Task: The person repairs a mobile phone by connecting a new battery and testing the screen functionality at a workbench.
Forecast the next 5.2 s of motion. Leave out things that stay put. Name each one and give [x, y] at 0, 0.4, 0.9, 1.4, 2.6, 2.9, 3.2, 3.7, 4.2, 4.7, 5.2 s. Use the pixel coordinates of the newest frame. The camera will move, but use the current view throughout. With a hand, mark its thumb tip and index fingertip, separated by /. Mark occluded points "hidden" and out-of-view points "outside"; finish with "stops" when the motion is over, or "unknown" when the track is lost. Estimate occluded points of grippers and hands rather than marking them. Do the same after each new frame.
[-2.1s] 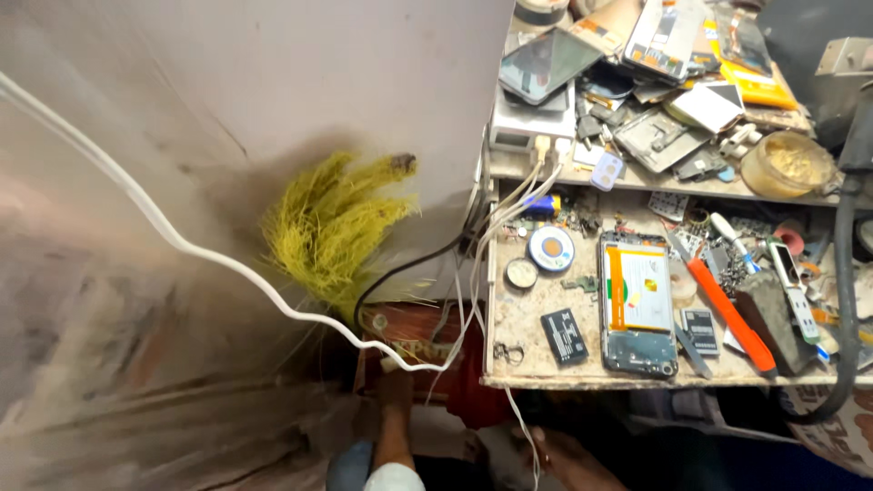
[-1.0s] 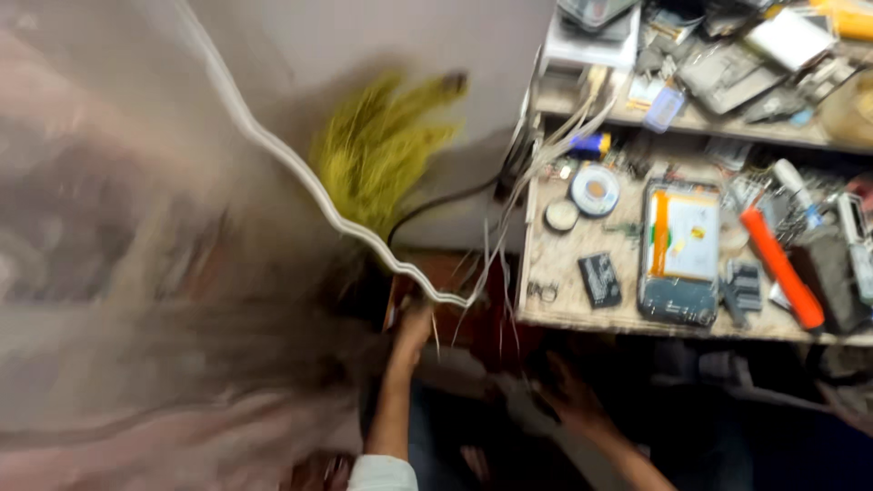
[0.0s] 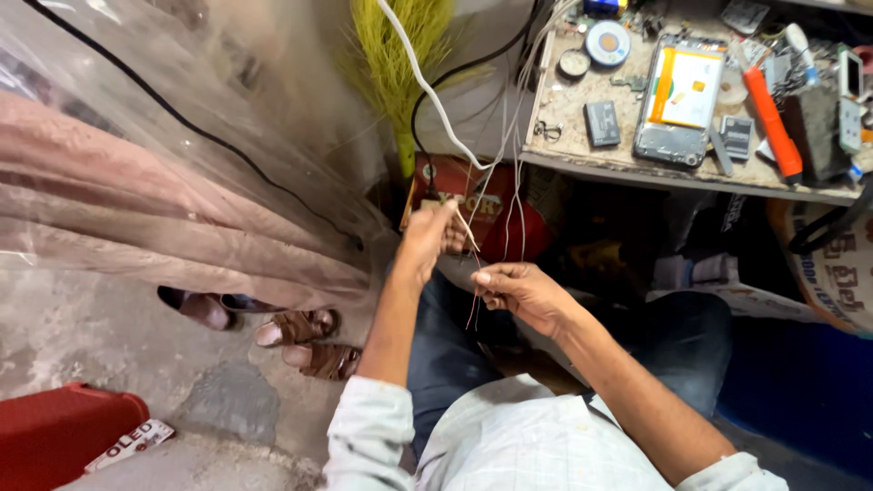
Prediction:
thin white cable with red wire ends: [471, 239] [483, 268] [485, 288] [486, 289] [491, 286] [483, 286] [486, 287] [492, 284] [470, 288] [481, 264] [474, 271]
left hand: [452, 205]/[457, 217] [471, 268]/[481, 274] [477, 307]/[482, 316] [479, 306]/[487, 315] [482, 315]/[475, 295] [470, 286]/[472, 274] [468, 283]/[471, 272] [487, 279]/[491, 270] [490, 289]/[495, 278] [487, 263]/[488, 265] [470, 261]/[472, 262]
right hand: [484, 275]/[475, 281] [481, 277]/[476, 283] [487, 274]/[484, 285] [487, 270]/[485, 279] [521, 291]/[501, 291] [512, 299]/[498, 297] [526, 305]/[513, 296] [556, 249]/[513, 251] [499, 292]/[486, 292] [484, 278]/[488, 281] [473, 275]/[476, 278]

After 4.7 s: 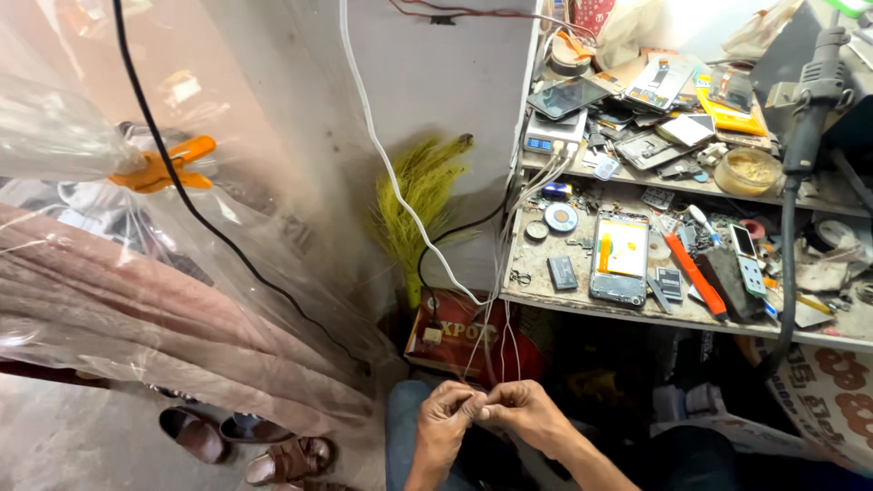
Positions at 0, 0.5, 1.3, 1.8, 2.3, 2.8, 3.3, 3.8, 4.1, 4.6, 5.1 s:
opened smartphone with exposed battery: [621, 259] [621, 259] [621, 259] [621, 259] [621, 259] [621, 259] [627, 263] [551, 290] [549, 321] [548, 339] [584, 323]
metal tweezers: [659, 295] [659, 295] [659, 295] [659, 295] [659, 295] [659, 295] [661, 306] [641, 282] [646, 283] [651, 271] [647, 263]
thin white cable with red wire ends: [475, 396] [469, 404] [435, 363] [450, 366] stops
left hand: [482, 397]/[484, 400] [468, 396]/[470, 397] [422, 345]/[421, 347] [432, 419]/[431, 409] [530, 371]/[525, 360] [645, 285]/[587, 228] [637, 252]/[612, 252] [545, 271]/[540, 266] [547, 304]/[527, 264] [547, 323]/[557, 305] [587, 291]/[590, 292]
right hand: [480, 412]/[485, 416] [471, 409]/[474, 414] [567, 447]/[562, 442] [601, 437]/[591, 427] [689, 388]/[679, 372] [723, 383]/[718, 368] [664, 318]/[676, 313] [656, 308]/[661, 312] [675, 301]/[675, 303] [684, 296]/[683, 297] [679, 292]/[674, 288]

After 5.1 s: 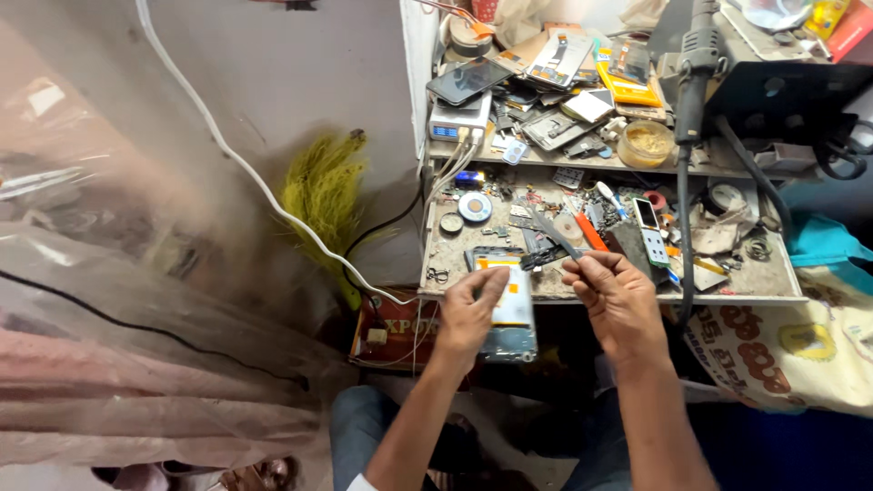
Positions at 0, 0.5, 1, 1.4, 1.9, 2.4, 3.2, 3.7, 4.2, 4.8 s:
opened smartphone with exposed battery: [505, 306] [483, 329] [480, 367] [481, 384] [479, 391] [479, 395] [473, 399] [471, 399] [471, 403] [484, 450]
small black phone cover piece: [540, 258] [492, 286] [484, 334] [491, 303] [477, 319] [476, 335] [463, 345] [464, 348] [457, 349] [476, 392]
left hand: [502, 274]/[508, 273] [473, 295]/[485, 297] [483, 345]/[481, 337] [484, 375]/[487, 362] [485, 381]/[487, 368] [481, 381]/[453, 360] [480, 383]/[449, 354] [477, 386]/[448, 348] [477, 385]/[444, 334] [463, 383]/[470, 379]
right hand: [590, 262]/[586, 258] [584, 259]/[586, 255] [523, 334]/[514, 319] [523, 311]/[517, 303] [504, 328]/[503, 325] [503, 338]/[506, 337] [482, 345]/[486, 335] [483, 347]/[483, 337] [480, 351]/[470, 333] [493, 383]/[481, 373]

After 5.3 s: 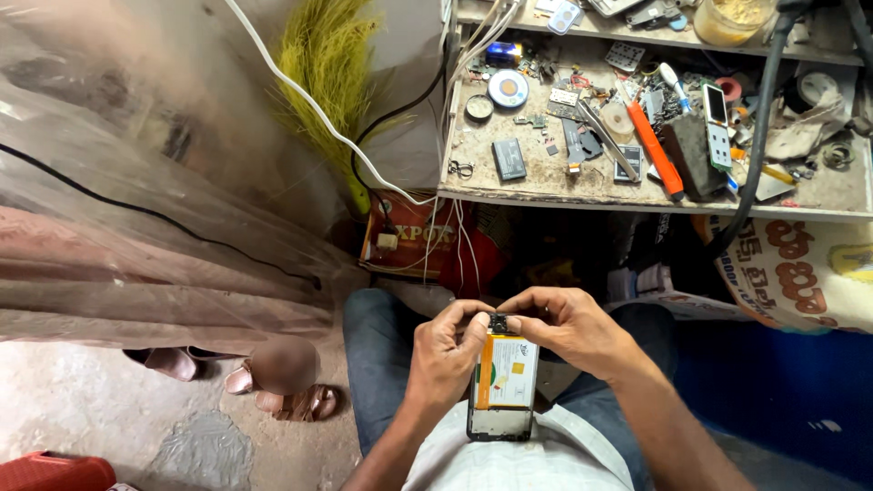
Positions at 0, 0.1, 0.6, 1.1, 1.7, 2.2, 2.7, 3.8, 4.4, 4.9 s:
opened smartphone with exposed battery: [503, 376] [504, 377] [503, 379] [500, 376] [498, 376] [498, 379] [501, 380] [503, 349] [456, 341] [341, 350]
small black phone cover piece: [501, 325] [501, 325] [495, 329] [490, 328] [487, 328] [487, 330] [486, 331] [496, 305] [462, 309] hidden
left hand: [485, 318]/[493, 315] [484, 322]/[493, 316] [485, 339]/[493, 333] [483, 334]/[492, 330] [482, 339]/[490, 328] [481, 342]/[491, 334] [484, 338]/[492, 334] [533, 376]/[482, 308] [474, 365]/[436, 308] [355, 379]/[337, 332]
right hand: [512, 322]/[500, 315] [512, 323]/[500, 317] [511, 331]/[499, 322] [507, 330]/[498, 321] [504, 331]/[500, 319] [501, 332]/[497, 322] [500, 333]/[497, 322] [508, 308]/[503, 298] [496, 300]/[486, 295] [462, 263]/[462, 248]

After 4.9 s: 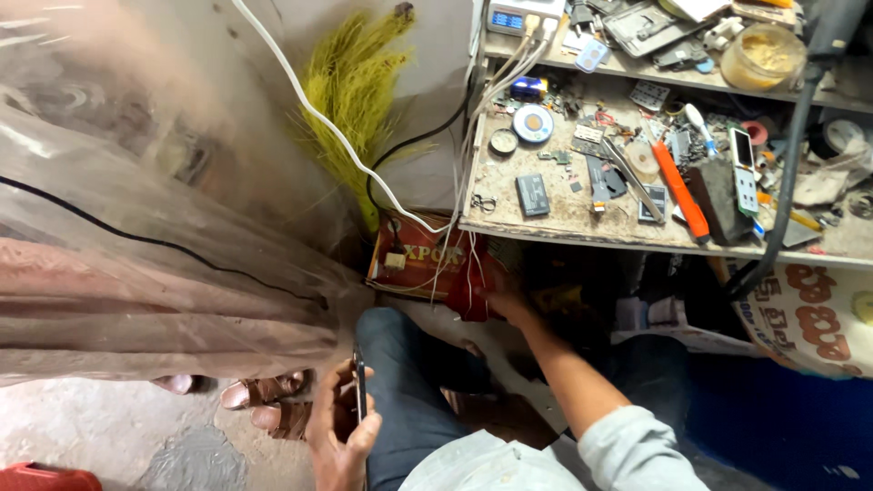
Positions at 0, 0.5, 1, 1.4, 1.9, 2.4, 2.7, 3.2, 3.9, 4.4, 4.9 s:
opened smartphone with exposed battery: [360, 386] [460, 359] [417, 314] [371, 299] [383, 317] [390, 331] [416, 277] [446, 279] [469, 299] [407, 289] [405, 282]
white charging cable: [473, 266] [475, 307] [479, 358] [548, 347] [538, 390] [573, 356] [542, 340] [502, 337] [507, 337] [494, 338] [604, 340]
left hand: [375, 419]/[356, 366] [448, 365]/[445, 330] [407, 303]/[420, 269] [349, 284]/[376, 260] [371, 299]/[396, 289] [390, 314]/[388, 293] [426, 265]/[420, 247] [463, 276]/[455, 246] [478, 316]/[473, 279] [415, 278]/[414, 240] [419, 295]/[409, 258]
right hand: [475, 289]/[475, 273] [484, 352]/[475, 354] [541, 405]/[526, 404] [745, 388]/[729, 379] [676, 324]/[657, 320] [598, 350]/[595, 346] [582, 376]/[575, 374] [562, 379]/[556, 379] [518, 377]/[524, 346] [586, 397]/[571, 396] [829, 407]/[817, 377]

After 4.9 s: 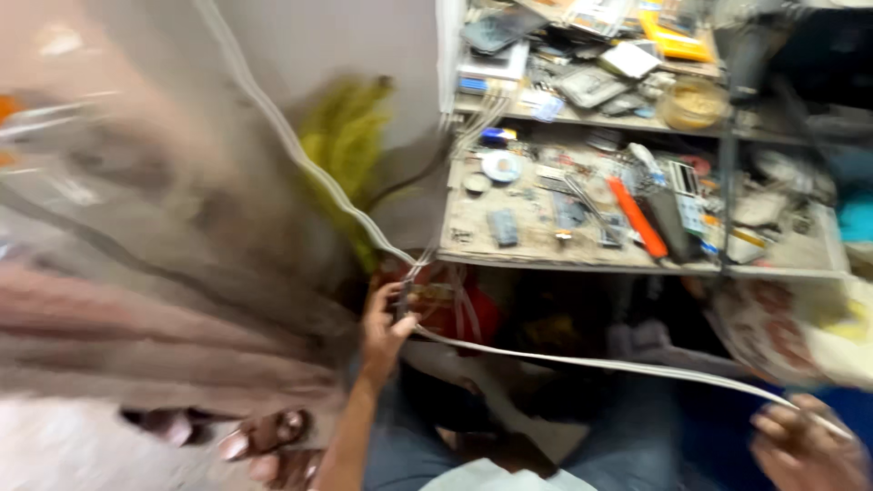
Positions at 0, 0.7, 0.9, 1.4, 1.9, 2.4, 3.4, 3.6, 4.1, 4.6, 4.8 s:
opened smartphone with exposed battery: [400, 311] [460, 390] [468, 393] [474, 398] [471, 403] [469, 408] [471, 415] [473, 417] [468, 404] [460, 393] [460, 392]
small black phone cover piece: hidden [482, 368] [487, 370] [495, 380] [496, 386] [493, 391] [496, 398] [498, 400] [492, 384] [482, 372] [482, 371]
white charging cable: [587, 361] [529, 394] [540, 362] [499, 328] [497, 334] [496, 335] [497, 336] [497, 335] [507, 338] stops
left hand: [412, 322]/[403, 289] [467, 421]/[461, 352] [470, 427]/[469, 355] [465, 433]/[479, 363] [458, 435]/[480, 369] [460, 441]/[480, 374] [466, 456]/[482, 383] [468, 457]/[484, 382] [468, 447]/[473, 367] [460, 431]/[463, 355] [461, 430]/[461, 354]
right hand: [813, 424]/[798, 395] [586, 348]/[565, 339] [573, 351]/[555, 342] [523, 389]/[514, 372] [521, 396]/[508, 380] [521, 401]/[508, 383] [520, 405]/[510, 393] [521, 405]/[510, 394] [552, 371]/[546, 336] [622, 364]/[618, 345] [623, 364]/[620, 345]

